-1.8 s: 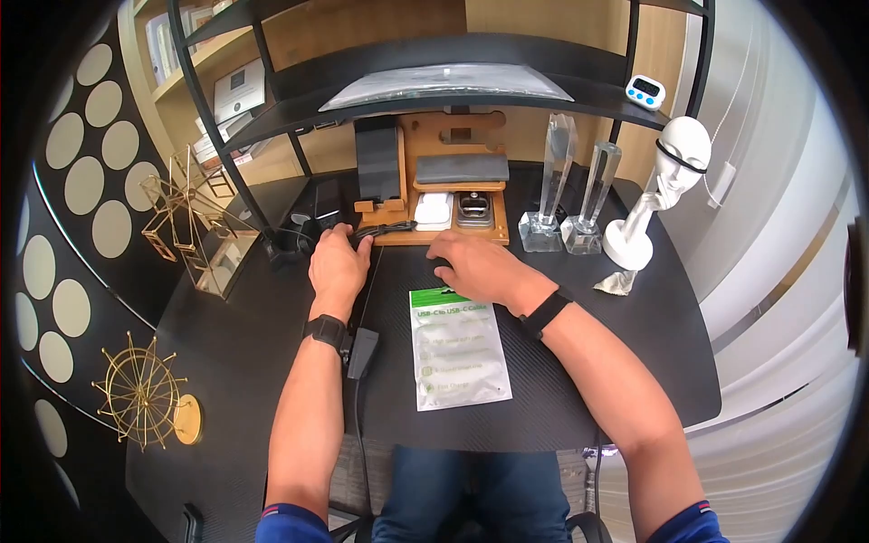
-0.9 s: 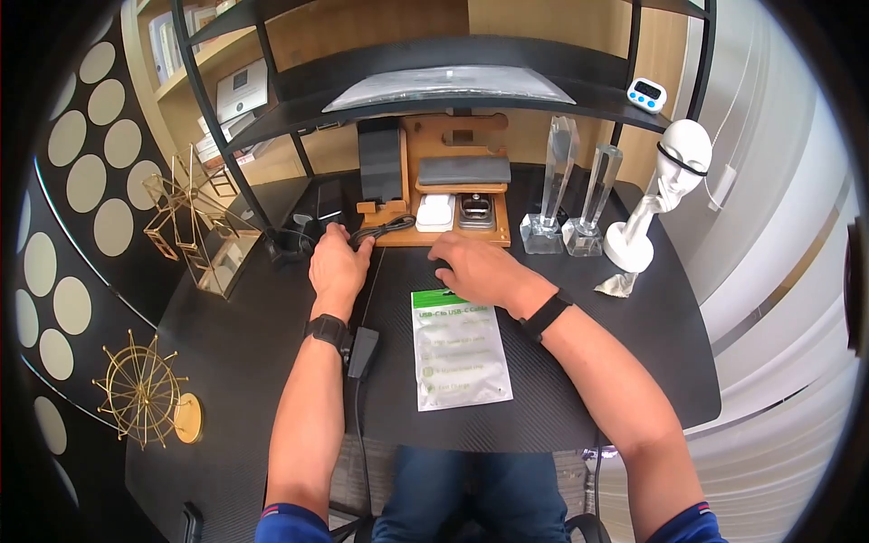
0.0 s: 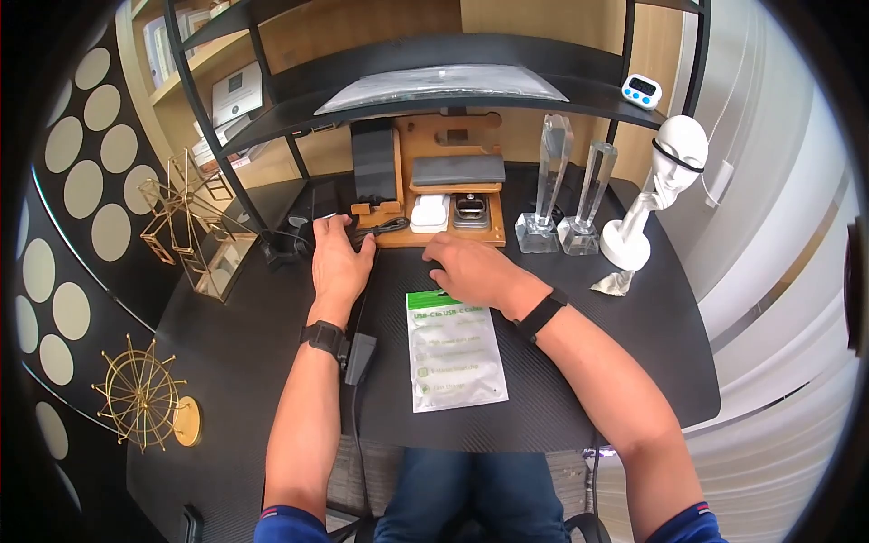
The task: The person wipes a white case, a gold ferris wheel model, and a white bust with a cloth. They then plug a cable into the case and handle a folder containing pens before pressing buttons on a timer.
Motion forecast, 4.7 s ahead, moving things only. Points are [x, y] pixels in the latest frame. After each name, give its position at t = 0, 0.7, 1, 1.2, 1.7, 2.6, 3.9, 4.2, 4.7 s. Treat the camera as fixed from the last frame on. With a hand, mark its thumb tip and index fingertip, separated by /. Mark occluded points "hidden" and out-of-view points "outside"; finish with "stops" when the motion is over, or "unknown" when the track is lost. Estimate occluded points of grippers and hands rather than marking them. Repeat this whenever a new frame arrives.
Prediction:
black smartphone: [373, 162] [373, 162] [373, 162] [373, 162] [373, 162] [373, 162] [374, 157] [373, 153] [340, 156]
left hand: [368, 235]/[344, 220] [388, 247]/[377, 228] [386, 248]/[374, 228] [388, 248]/[376, 228] [391, 249]/[378, 228] [388, 243]/[375, 224] [399, 178]/[349, 169] [397, 177]/[350, 173] [366, 172]/[326, 171]

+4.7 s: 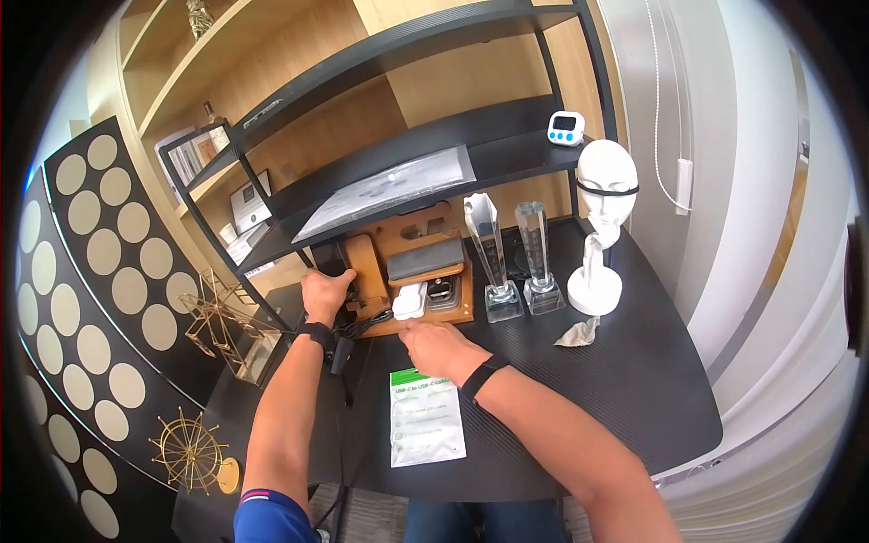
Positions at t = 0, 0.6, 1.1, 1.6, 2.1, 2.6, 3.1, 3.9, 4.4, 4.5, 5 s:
black smartphone: [330, 263] [349, 258] [353, 258] [354, 258] [354, 258] [355, 258] [347, 257] [357, 267] stops
left hand: [352, 274]/[322, 277] [367, 270]/[337, 274] [377, 277]/[337, 270] [384, 280]/[344, 276] [383, 281]/[342, 275] [376, 274]/[339, 269] [367, 269]/[331, 267] [313, 299]/[301, 294] [301, 330]/[304, 323] [307, 332]/[311, 328] [302, 350]/[318, 357]

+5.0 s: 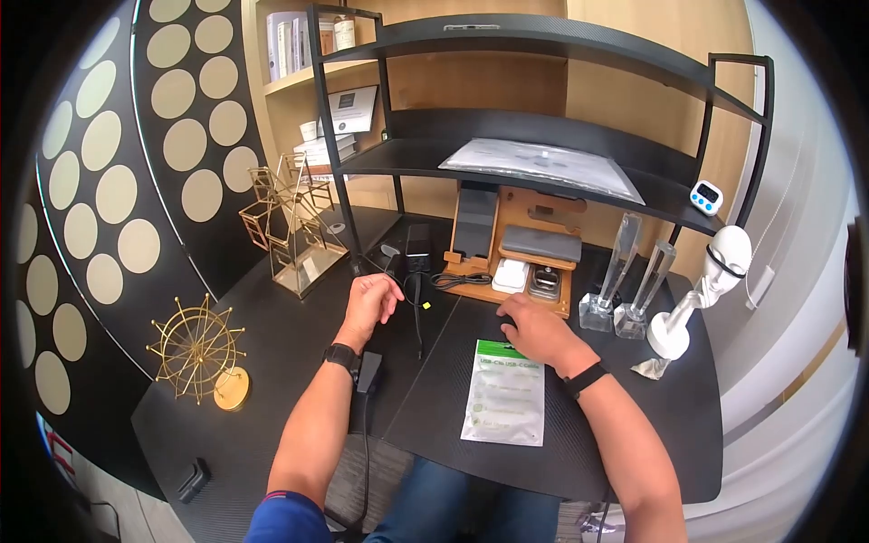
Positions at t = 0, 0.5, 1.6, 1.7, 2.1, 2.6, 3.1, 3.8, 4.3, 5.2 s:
thin black cable with yellow tag: [421, 301] [421, 301] [402, 309] [407, 313] [415, 312] [400, 308] stops
left hand: [387, 281]/[400, 295] [404, 295]/[403, 289] [401, 289]/[407, 278] [405, 294]/[406, 278] [414, 298]/[413, 286] [384, 263]/[395, 272] [372, 263]/[377, 279] [399, 278]/[376, 283] [395, 286]/[399, 273] [403, 280]/[406, 281]

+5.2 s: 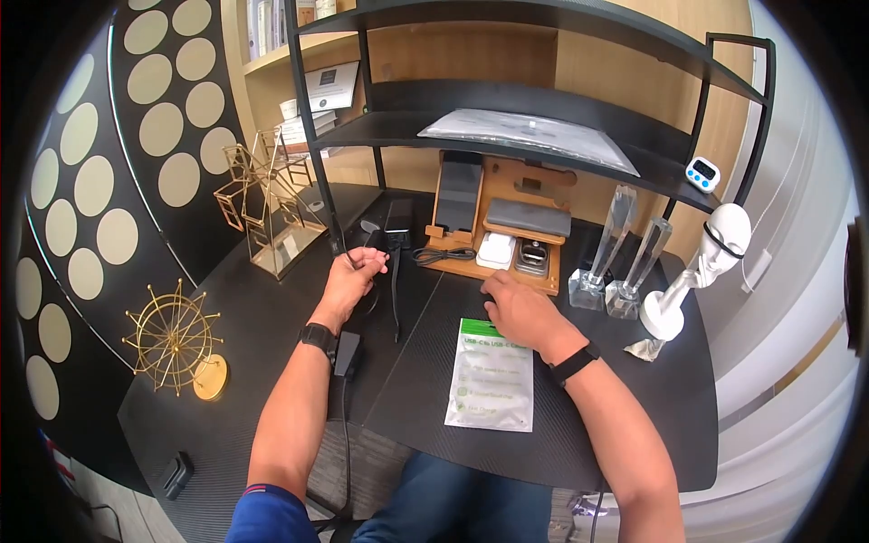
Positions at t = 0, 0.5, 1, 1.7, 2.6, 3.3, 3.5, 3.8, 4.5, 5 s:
thin black cable with yellow tag: [373, 289] [376, 288] [380, 290] [401, 293] [408, 291] [376, 280] [370, 290] [375, 289] [371, 294] [365, 301]
left hand: [382, 256]/[385, 257] [385, 257]/[388, 257] [385, 258]/[389, 259] [376, 262]/[382, 257] [380, 254]/[381, 256] [335, 235]/[343, 227] [332, 236]/[341, 227] [356, 240]/[373, 234] [391, 260]/[391, 250] [387, 268]/[382, 256]

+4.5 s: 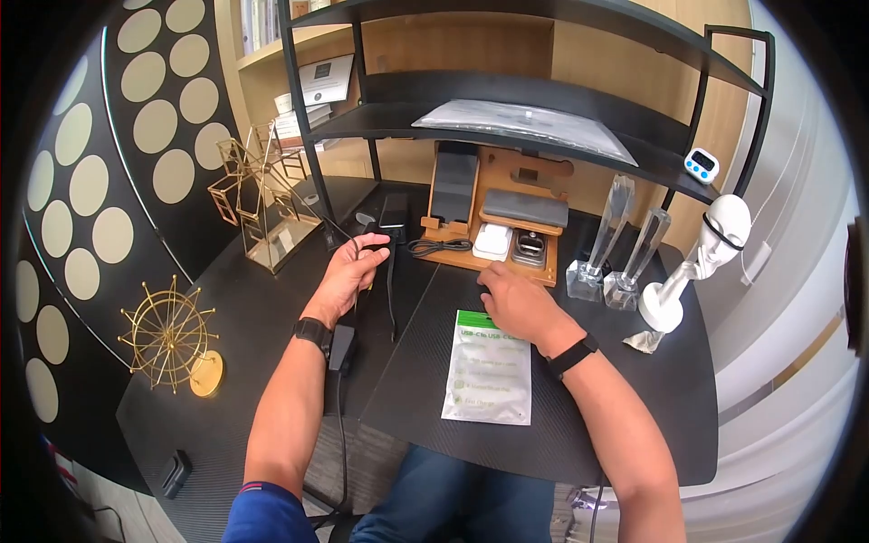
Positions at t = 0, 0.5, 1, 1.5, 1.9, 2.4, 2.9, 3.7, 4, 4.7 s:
left hand: [386, 252]/[386, 242] [383, 260]/[377, 248] [378, 261]/[369, 259] [381, 262]/[372, 261] [382, 265]/[376, 265] stops

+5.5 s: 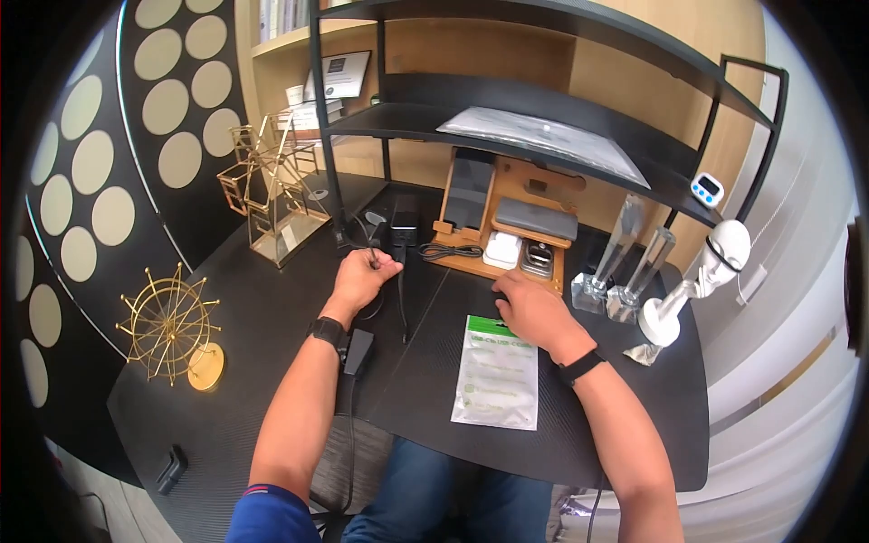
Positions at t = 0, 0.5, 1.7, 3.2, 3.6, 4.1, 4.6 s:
thin black cable with yellow tag: [380, 299] [391, 290] [409, 280] [415, 276] [412, 271] [419, 292] [419, 292]
black power bank: [405, 213] [405, 213] [396, 207] [396, 195] [408, 201] [410, 215] [410, 215]
left hand: [398, 267]/[389, 268] [383, 248]/[386, 260] [381, 245]/[380, 248] [369, 234]/[384, 264] [369, 233]/[383, 262] [370, 235]/[380, 262] [334, 229]/[353, 235]
right hand: [502, 302]/[499, 290] [427, 247]/[433, 235] [395, 216]/[414, 227] [401, 187]/[410, 213] [388, 212]/[419, 200] [425, 225]/[440, 227] [530, 299]/[520, 303]

